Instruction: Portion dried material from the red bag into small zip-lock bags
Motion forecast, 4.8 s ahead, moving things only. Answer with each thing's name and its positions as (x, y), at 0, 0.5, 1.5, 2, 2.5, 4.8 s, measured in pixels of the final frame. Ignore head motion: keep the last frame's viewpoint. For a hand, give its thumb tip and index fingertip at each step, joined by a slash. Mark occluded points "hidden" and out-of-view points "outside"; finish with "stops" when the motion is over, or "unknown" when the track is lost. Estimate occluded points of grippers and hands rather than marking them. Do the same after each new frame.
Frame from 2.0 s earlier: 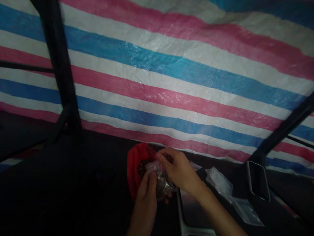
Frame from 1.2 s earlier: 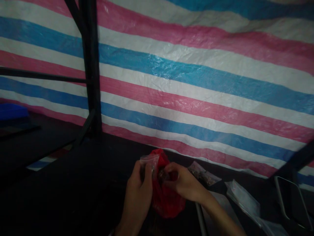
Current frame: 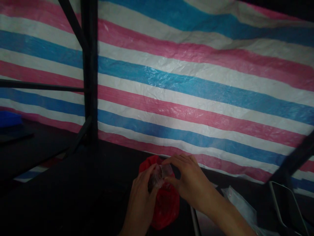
small clear zip-lock bag: (156, 177) (156, 177) (199, 214) (221, 228) (222, 227) (177, 205)
left hand: (157, 179)/(155, 166) (159, 177)/(155, 166) (184, 207)/(187, 187) (174, 228)/(182, 210) (196, 211)/(198, 212) unknown
right hand: (167, 176)/(160, 166) (167, 174)/(162, 166) (200, 209)/(197, 209) (218, 205)/(212, 197) (237, 201)/(232, 208) (182, 194)/(178, 204)

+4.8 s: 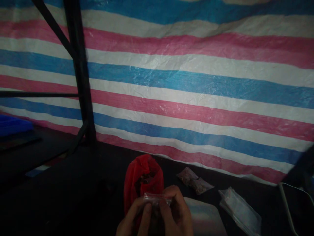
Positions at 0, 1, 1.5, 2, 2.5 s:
small clear zip-lock bag: (156, 206) (153, 205) (153, 206) (165, 198) (179, 179)
right hand: (160, 195)/(159, 205) (149, 196)/(147, 202) (150, 194)/(149, 201) (172, 181)/(168, 183) (160, 205)/(154, 189)

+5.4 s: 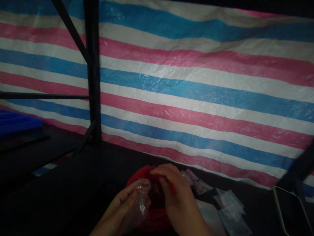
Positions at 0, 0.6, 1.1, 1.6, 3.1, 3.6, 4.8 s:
small clear zip-lock bag: (141, 202) (126, 203) (123, 191) (120, 191) (136, 191) (141, 196) hidden
small clear plastic scoop cup: hidden hidden hidden (143, 195) (143, 187) hidden (146, 192)
left hand: (139, 186)/(148, 184) (123, 187)/(132, 188) (124, 179)/(130, 174) (121, 177)/(130, 172) (140, 194)/(141, 180) (149, 202)/(151, 182) unknown
right hand: (161, 181)/(148, 181) (163, 191)/(157, 191) (160, 192)/(150, 185) (148, 196)/(139, 189) (150, 190)/(131, 183) (154, 195)/(131, 193) (153, 199)/(142, 191)

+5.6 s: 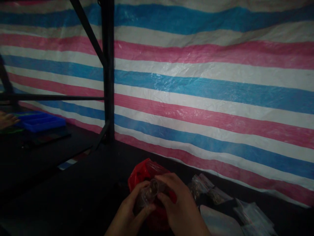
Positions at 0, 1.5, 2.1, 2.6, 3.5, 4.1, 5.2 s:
small clear zip-lock bag: (145, 198) (136, 200) (136, 199) (139, 198) (139, 201) (138, 196) (140, 189)
small clear plastic scoop cup: (157, 187) (158, 193) (155, 193) (160, 193) (158, 192) (156, 192) (163, 186)
left hand: (152, 203)/(152, 186) (140, 178)/(142, 176) (138, 177)/(141, 174) (140, 177)/(142, 173) (142, 180)/(143, 181) (144, 182)/(142, 178) (149, 185)/(148, 178)
right hand: (163, 196)/(152, 180) (162, 199)/(153, 188) (160, 201)/(151, 193) (170, 199)/(161, 187) (173, 204)/(162, 193) (164, 200)/(156, 190) (173, 191)/(163, 183)

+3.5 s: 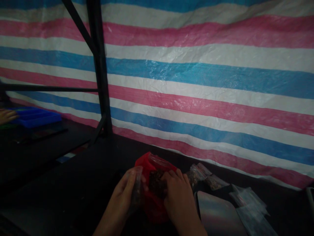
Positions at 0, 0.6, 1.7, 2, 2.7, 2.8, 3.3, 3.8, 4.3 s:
small clear zip-lock bag: (137, 188) (135, 184) (138, 177) (142, 179) (143, 184) (143, 183) (150, 184) (150, 182) (142, 183)
small clear plastic scoop cup: (156, 180) (154, 180) (162, 175) (158, 180) (158, 176) (159, 174) (159, 179) (161, 182) (163, 184)
left hand: (139, 169)/(141, 170) (141, 171)/(140, 168) (146, 173)/(146, 167) (148, 172)/(149, 169) (151, 179)/(152, 175) (152, 181)/(152, 173) (156, 188)/(155, 174) (155, 188)/(153, 174) (146, 178)/(146, 172)
right hand: (171, 190)/(160, 181) (162, 187)/(154, 178) (171, 179)/(162, 172) (166, 183)/(157, 177) (165, 182)/(159, 174) (166, 179)/(160, 171) (165, 181)/(149, 178) (164, 176)/(151, 173) (171, 189)/(158, 181)

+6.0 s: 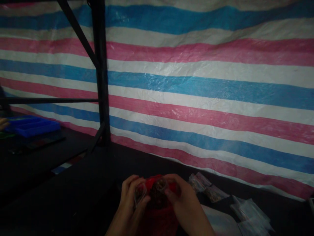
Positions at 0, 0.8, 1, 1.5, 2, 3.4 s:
small clear zip-lock bag: (140, 195) (153, 207) (172, 202) outside outside (178, 210)
right hand: (167, 191)/(159, 180) (157, 198)/(148, 196) (186, 197)/(177, 191) (235, 211)/(223, 207) (244, 204)/(234, 200) (183, 185)/(179, 176)

